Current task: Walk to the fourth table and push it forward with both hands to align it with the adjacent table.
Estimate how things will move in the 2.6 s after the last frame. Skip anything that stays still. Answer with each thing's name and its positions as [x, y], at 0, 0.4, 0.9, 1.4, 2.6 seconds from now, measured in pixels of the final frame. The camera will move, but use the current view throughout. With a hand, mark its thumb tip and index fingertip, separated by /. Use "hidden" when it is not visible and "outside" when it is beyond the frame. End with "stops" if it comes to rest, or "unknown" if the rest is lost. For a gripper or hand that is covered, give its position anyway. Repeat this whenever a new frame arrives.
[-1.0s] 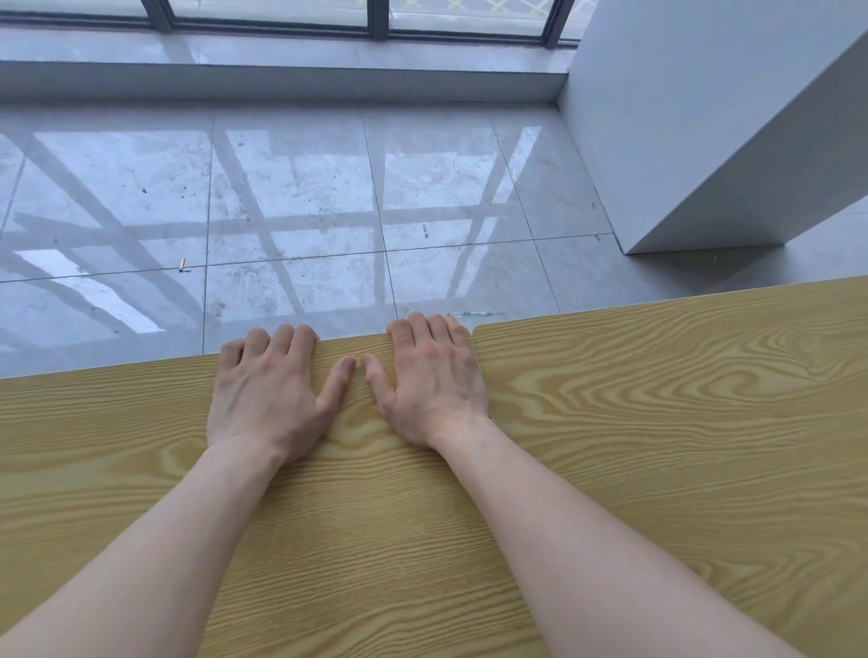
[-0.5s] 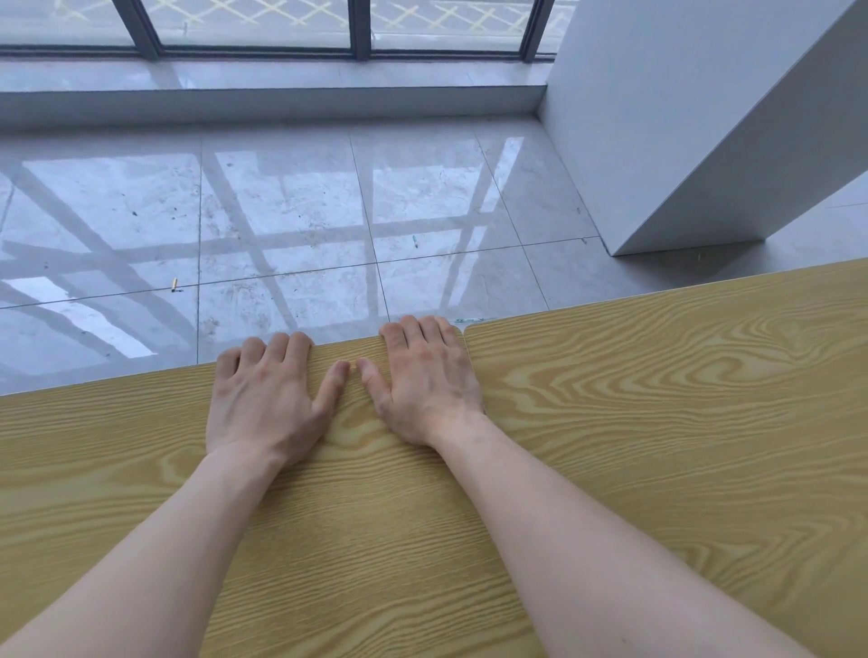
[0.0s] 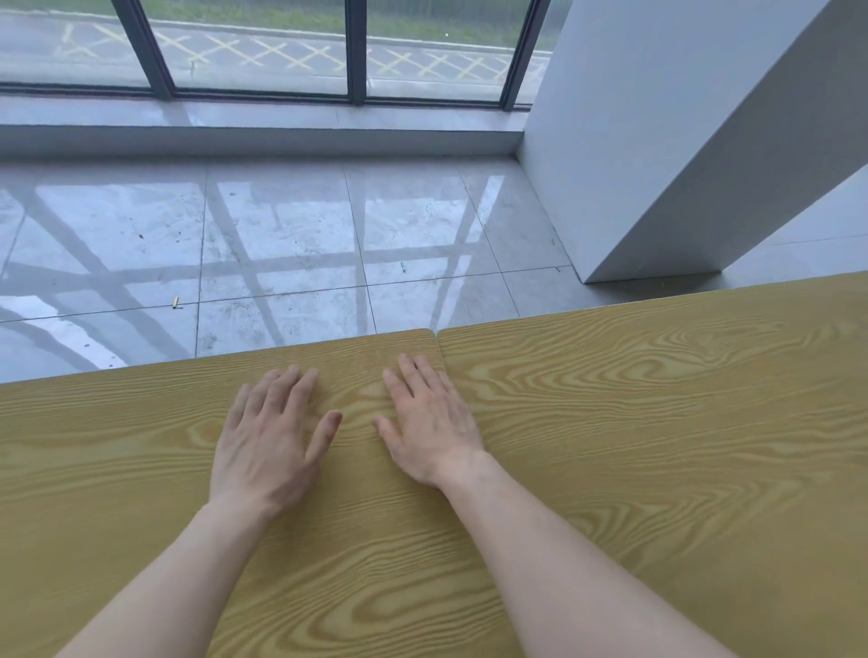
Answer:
yellow wood-grain table: [149, 570] [149, 570] [149, 570] [149, 570] [136, 582]
left hand: [335, 413]/[310, 375] [373, 597]/[332, 523] outside outside outside
right hand: [376, 412]/[390, 363] [475, 562]/[485, 490] outside outside outside

